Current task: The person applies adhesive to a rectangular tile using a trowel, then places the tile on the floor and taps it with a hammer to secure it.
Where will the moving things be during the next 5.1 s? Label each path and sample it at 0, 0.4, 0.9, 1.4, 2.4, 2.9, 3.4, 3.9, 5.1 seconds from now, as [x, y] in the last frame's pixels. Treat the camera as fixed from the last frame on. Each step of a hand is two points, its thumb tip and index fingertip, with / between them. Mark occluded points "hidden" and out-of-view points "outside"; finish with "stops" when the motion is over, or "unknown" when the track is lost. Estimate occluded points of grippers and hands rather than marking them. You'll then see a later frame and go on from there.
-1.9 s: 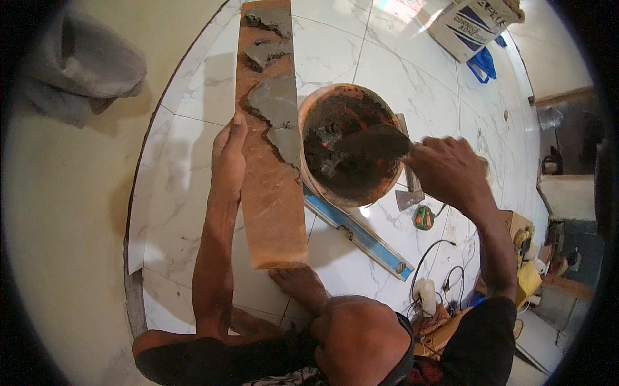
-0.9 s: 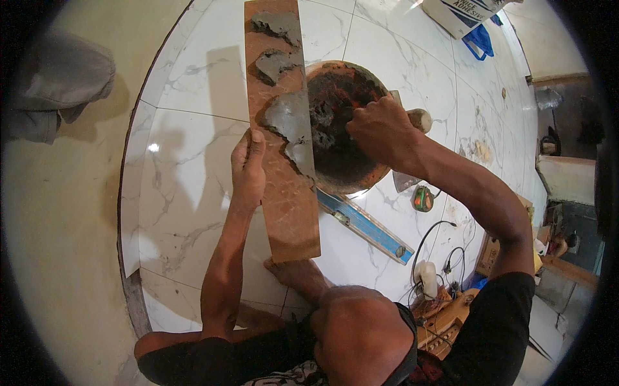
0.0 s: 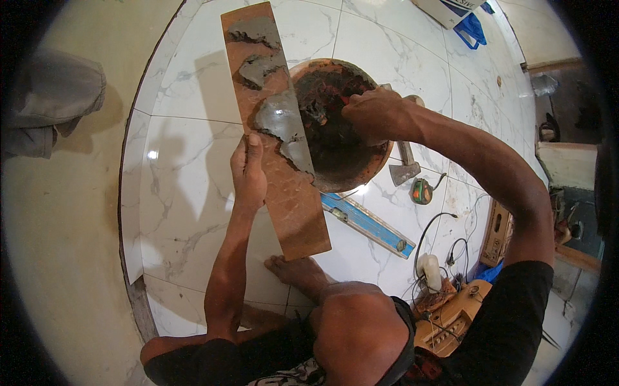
long rectangular tile with terracotta back: [279, 133] [278, 132] [278, 134] [280, 130] [278, 128] [282, 102] [277, 96] [269, 84] [243, 117]
metal trowel with wooden handle: [363, 108] [362, 114] [350, 108] [351, 106] [400, 136] [388, 133] [372, 161] [407, 183] [397, 120]
left hand: [253, 134]/[263, 149] [254, 135]/[265, 147] [254, 136]/[264, 150] [258, 133]/[268, 148] [254, 118]/[271, 122] [247, 77]/[276, 80] [237, 63]/[264, 67] [223, 51]/[249, 55] [214, 95]/[233, 93]
right hand: [370, 130]/[359, 123] [372, 135]/[363, 132] [366, 134]/[358, 127] [369, 130]/[362, 125] [417, 142]/[435, 150] [400, 166]/[406, 153] [374, 180]/[375, 169] [408, 205]/[410, 198] [425, 136]/[438, 140]

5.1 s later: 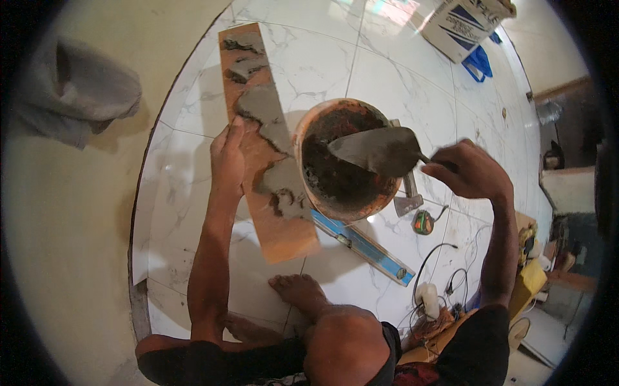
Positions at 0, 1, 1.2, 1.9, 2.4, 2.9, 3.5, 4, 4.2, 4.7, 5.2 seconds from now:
long rectangular tile with terracotta back: [264, 143] [300, 170] [301, 166] [300, 167] [290, 157] [297, 127] [300, 120] [283, 120] [268, 133] [287, 166] [296, 169]
metal trowel with wooden handle: [401, 154] [369, 165] [367, 156] [370, 167] [415, 165] [394, 203] [388, 227] [427, 222] [415, 176] [359, 174] [346, 168]
left hand: [239, 120]/[256, 120] [282, 166]/[294, 165] [281, 165]/[294, 164] [282, 164]/[295, 171] [268, 140]/[287, 145] [273, 104]/[290, 108] [272, 96]/[289, 103] [254, 90]/[270, 98] [244, 106]/[259, 110] [268, 157]/[283, 160] [279, 160]/[292, 163]
right hand: [426, 170]/[437, 174] [377, 179]/[373, 177] [376, 177]/[371, 175] [376, 185]/[383, 180] [435, 185]/[444, 190] [405, 227]/[408, 220] [399, 239]/[397, 233] [432, 244]/[434, 236] [435, 217]/[436, 203] [371, 186]/[371, 185] [364, 182]/[364, 176]

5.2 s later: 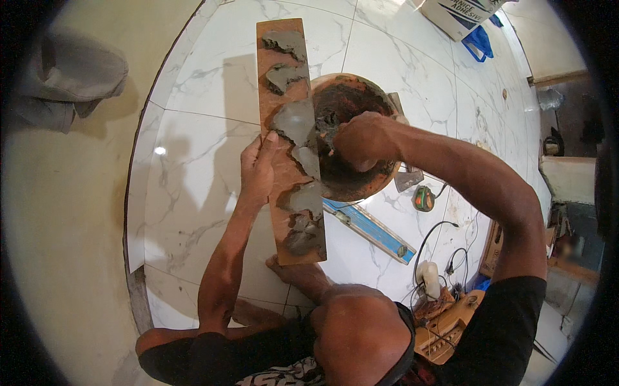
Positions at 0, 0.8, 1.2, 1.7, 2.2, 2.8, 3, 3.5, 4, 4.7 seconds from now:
long rectangular tile with terracotta back: [291, 142] [292, 143] [279, 124] [290, 106] [280, 100] [220, 126] [207, 163] [193, 227] [192, 245] [196, 260]
metal trowel with wooden handle: [343, 140] [363, 158] [403, 153] [373, 185] [399, 194] [358, 153] [376, 166] stops
left hand: [273, 132]/[287, 135] [271, 131]/[285, 131] [258, 106]/[273, 108] [263, 77]/[281, 79] [254, 68]/[272, 73] [194, 123]/[211, 134] [177, 167]/[193, 185] [173, 256]/[184, 244] [181, 274]/[183, 248] [179, 277]/[182, 251]
right hand: [362, 155]/[362, 149] [379, 155]/[399, 161] [428, 171]/[434, 180] [384, 208]/[387, 198] [412, 218]/[413, 209] [365, 162]/[368, 149] [334, 115]/[328, 91] [244, 75]/[206, 75] [209, 115]/[188, 121] [216, 142]/[211, 152]

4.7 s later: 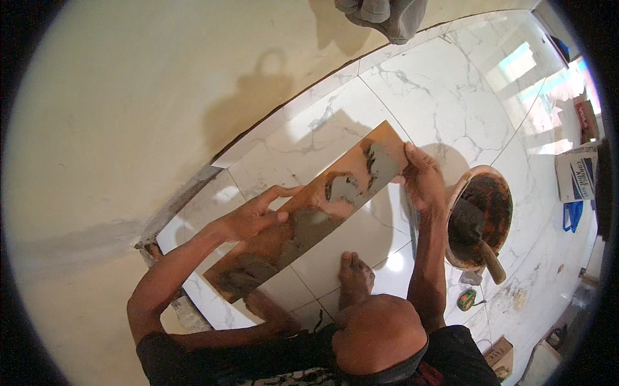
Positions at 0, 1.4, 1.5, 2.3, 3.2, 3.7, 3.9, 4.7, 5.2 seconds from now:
long rectangular tile with terracotta back: [311, 212] [245, 228] [244, 227] [268, 218] [275, 212] [264, 217] [256, 225] [205, 221] [195, 213]
left hand: [290, 213]/[298, 194] [155, 243]/[183, 240] [158, 246]/[182, 239] [184, 232]/[191, 219] [241, 190]/[231, 173] [220, 194]/[220, 184] [210, 219]/[207, 215] [158, 261]/[158, 244] [154, 254]/[153, 241]
right hand: [409, 146]/[393, 147] [370, 160]/[361, 163] [362, 158]/[353, 160] [363, 203]/[352, 199] [366, 199]/[358, 194] [355, 197]/[347, 192] [340, 196]/[333, 194] [256, 177]/[255, 175] [234, 173]/[231, 172]

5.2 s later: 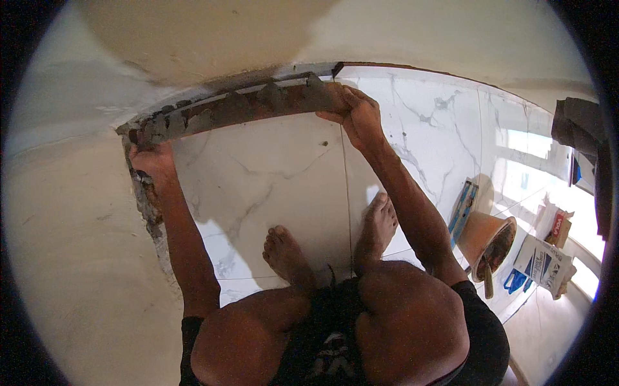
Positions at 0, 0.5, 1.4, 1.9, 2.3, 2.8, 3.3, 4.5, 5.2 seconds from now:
long rectangular tile with terracotta back: [237, 106] [234, 99] [233, 97] [233, 94] [227, 91] stops
left hand: [133, 145]/[137, 125] [131, 136]/[134, 119] [132, 126]/[133, 111] [159, 128]/[141, 122] [153, 125]/[141, 122] [156, 129]/[138, 125] [154, 130]/[135, 123] [159, 129]/[142, 120] [167, 114]/[145, 118]
right hand: [345, 89]/[330, 84] [343, 82]/[323, 80] [336, 87]/[322, 86] [326, 88]/[326, 92] [322, 85]/[324, 87] [317, 83]/[329, 81] [317, 82]/[330, 88] [318, 78]/[323, 89] [325, 77]/[327, 86]

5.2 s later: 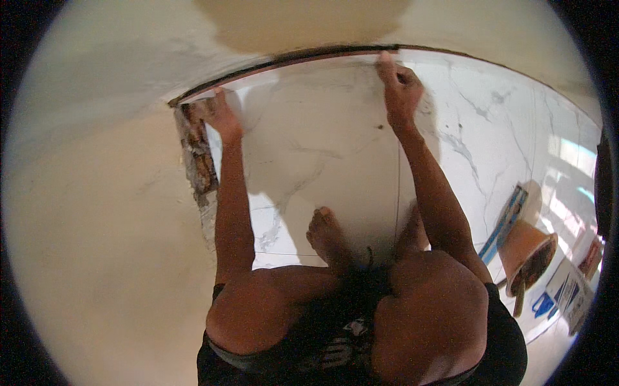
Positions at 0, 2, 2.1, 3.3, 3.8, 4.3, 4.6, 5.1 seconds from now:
long rectangular tile with terracotta back: [282, 66] [288, 67] [287, 67] [287, 61] [279, 56] [271, 58] [284, 59] [285, 58]
hatchet-style hammer with wooden handle: [496, 288] [496, 288] [496, 288] [496, 288] [496, 288] [496, 288] [498, 286] [515, 326]
left hand: [222, 90]/[199, 93] [253, 79]/[203, 91] [253, 79]/[202, 92] [278, 68]/[218, 85] [278, 64]/[217, 84] [281, 62]/[220, 79] [280, 64]/[220, 85] [287, 63]/[225, 82]
right hand: [382, 60]/[383, 70] [375, 62]/[389, 73] [375, 62]/[389, 73] [370, 57]/[395, 69] [462, 146]/[469, 151] [483, 283]/[481, 286] [498, 283]/[494, 284] [488, 245]/[483, 246]

